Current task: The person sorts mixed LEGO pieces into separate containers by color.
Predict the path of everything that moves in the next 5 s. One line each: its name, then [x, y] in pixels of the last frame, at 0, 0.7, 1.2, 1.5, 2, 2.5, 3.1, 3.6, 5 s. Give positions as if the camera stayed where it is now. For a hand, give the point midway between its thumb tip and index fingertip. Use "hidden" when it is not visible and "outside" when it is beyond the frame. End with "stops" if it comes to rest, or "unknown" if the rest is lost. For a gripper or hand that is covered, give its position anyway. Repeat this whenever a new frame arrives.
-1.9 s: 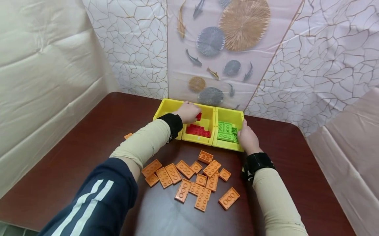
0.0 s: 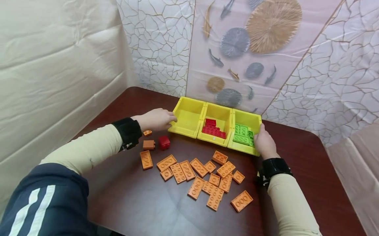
red LEGO brick: [165, 142] [165, 143] [169, 143] [183, 130] [205, 122] [212, 121] stops
orange rectangular LEGO plate: [166, 163] [166, 163] [166, 163] [166, 163] [166, 163] [166, 163] [166, 163] [166, 163] [174, 163]
left hand: [178, 125] [169, 142] [174, 143] [187, 132] [209, 124] [215, 121] [216, 123] [216, 124] [181, 160]

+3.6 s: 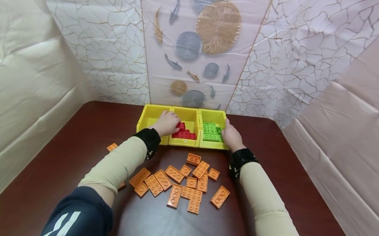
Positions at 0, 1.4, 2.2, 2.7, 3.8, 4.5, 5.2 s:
orange rectangular LEGO plate: [140, 177] [143, 175] [141, 165] [148, 144] [165, 135] [161, 135] [161, 135]
left hand: [183, 126] [150, 170] [150, 164] [156, 144] [170, 132] [168, 132] [129, 174]

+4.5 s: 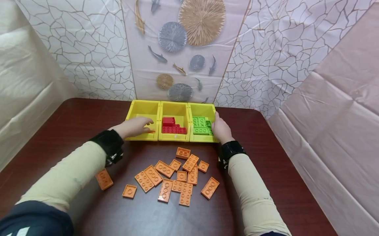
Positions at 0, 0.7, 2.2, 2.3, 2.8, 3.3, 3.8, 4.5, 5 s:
orange rectangular LEGO plate: [104, 179] [106, 178] [125, 154] [130, 148] [147, 126] [150, 129] [152, 130] [149, 130] [149, 130]
left hand: [156, 128] [116, 173] [128, 158] [133, 151] [148, 130] [152, 130] [154, 131] [156, 168] [147, 182]

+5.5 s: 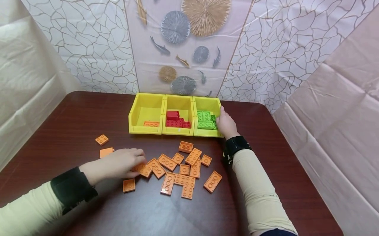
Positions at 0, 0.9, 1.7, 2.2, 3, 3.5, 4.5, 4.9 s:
orange studded LEGO plate: [143, 170] [152, 116] [155, 121] stops
orange LEGO brick: [107, 152] [107, 152] hidden hidden [106, 154] [110, 153] [143, 123] [142, 123]
left hand: [147, 168] [153, 119] [158, 119] [157, 119] [113, 149] [118, 153] [147, 119] [146, 121]

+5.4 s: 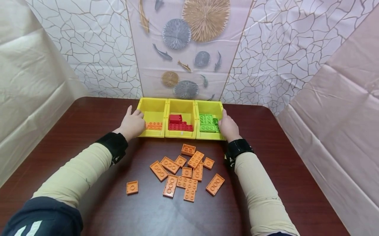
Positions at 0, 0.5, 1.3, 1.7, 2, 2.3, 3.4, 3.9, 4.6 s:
small square orange LEGO plate: hidden hidden [111, 143] [137, 122] [149, 122] [157, 124] [152, 127] stops
left hand: [145, 128] [143, 124] [119, 143] [143, 124] [156, 124] [163, 125] [171, 157] [164, 173] [163, 173]

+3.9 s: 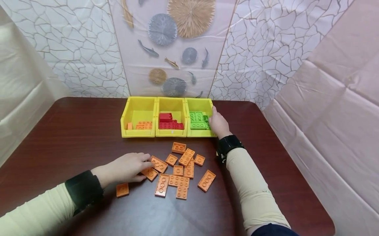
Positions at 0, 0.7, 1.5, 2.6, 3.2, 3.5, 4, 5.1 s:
orange rectangular LEGO plate: [150, 173] [152, 172] [140, 119] [148, 121] stops
orange rectangular LEGO plate: [158, 164] [158, 164] [158, 164] [158, 164] [158, 164] [158, 164] [158, 165] [144, 112]
left hand: [155, 172] [153, 173] [146, 122] [153, 119] [153, 117] [156, 136] [162, 163] [148, 114]

